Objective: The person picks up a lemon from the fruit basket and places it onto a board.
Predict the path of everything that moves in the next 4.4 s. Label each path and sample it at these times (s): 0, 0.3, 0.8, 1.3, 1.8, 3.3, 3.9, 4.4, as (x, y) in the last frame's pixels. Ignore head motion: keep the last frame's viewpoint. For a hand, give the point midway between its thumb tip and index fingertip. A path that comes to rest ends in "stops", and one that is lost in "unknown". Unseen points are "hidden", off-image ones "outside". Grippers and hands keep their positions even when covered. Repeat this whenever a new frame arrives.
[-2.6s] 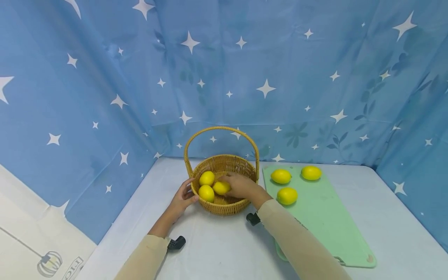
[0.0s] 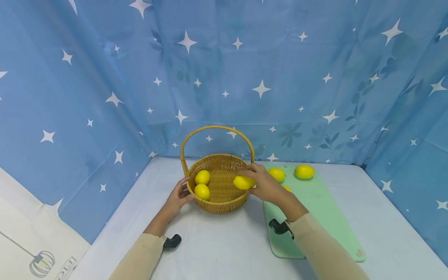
yellow lemon: (244, 182) (255, 182) (272, 181) (290, 183) (301, 187) (312, 194) stops
right hand: (246, 184) (256, 184) (274, 184) (292, 185) (304, 188) (315, 196) (313, 195) (310, 191)

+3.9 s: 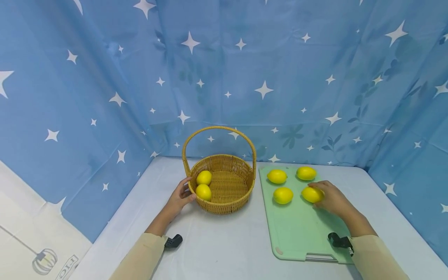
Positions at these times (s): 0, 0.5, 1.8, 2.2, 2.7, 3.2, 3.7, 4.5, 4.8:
right hand: (315, 196) (312, 192) (265, 187) (249, 188) (234, 190) (221, 192) (209, 192) (204, 195) (206, 195)

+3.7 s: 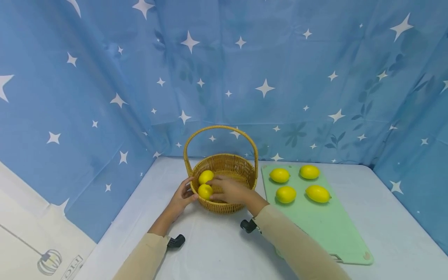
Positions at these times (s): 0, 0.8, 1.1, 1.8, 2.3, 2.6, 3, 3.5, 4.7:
yellow lemon: (205, 191) (206, 191) (206, 191) (212, 194) (212, 193) (212, 194) (213, 191) (222, 187) (258, 197)
right hand: (210, 192) (206, 195) (207, 195) (212, 195) (213, 194) (214, 193) (216, 190) (223, 187) (260, 199)

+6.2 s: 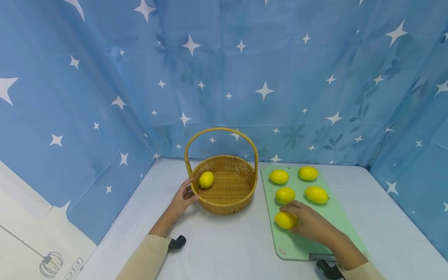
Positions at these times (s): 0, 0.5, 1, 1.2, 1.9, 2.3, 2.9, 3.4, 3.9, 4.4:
yellow lemon: (286, 220) (289, 223) (289, 221) (291, 223) (292, 221) stops
right hand: (289, 222) (292, 226) (289, 224) (291, 226) (286, 219) (266, 203) (228, 190) (213, 189) (210, 189) (212, 185)

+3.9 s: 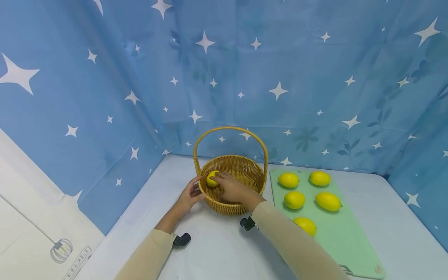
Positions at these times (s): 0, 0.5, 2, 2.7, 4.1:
yellow lemon: (214, 179) (214, 179) (217, 187) (221, 189) (231, 190)
right hand: (218, 189) (219, 185) (220, 187) (223, 189) (234, 191)

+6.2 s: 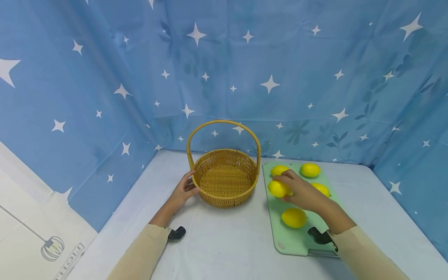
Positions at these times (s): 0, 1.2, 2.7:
yellow lemon: (279, 188) (312, 203) (328, 216)
right hand: (281, 190) (315, 205) (331, 218)

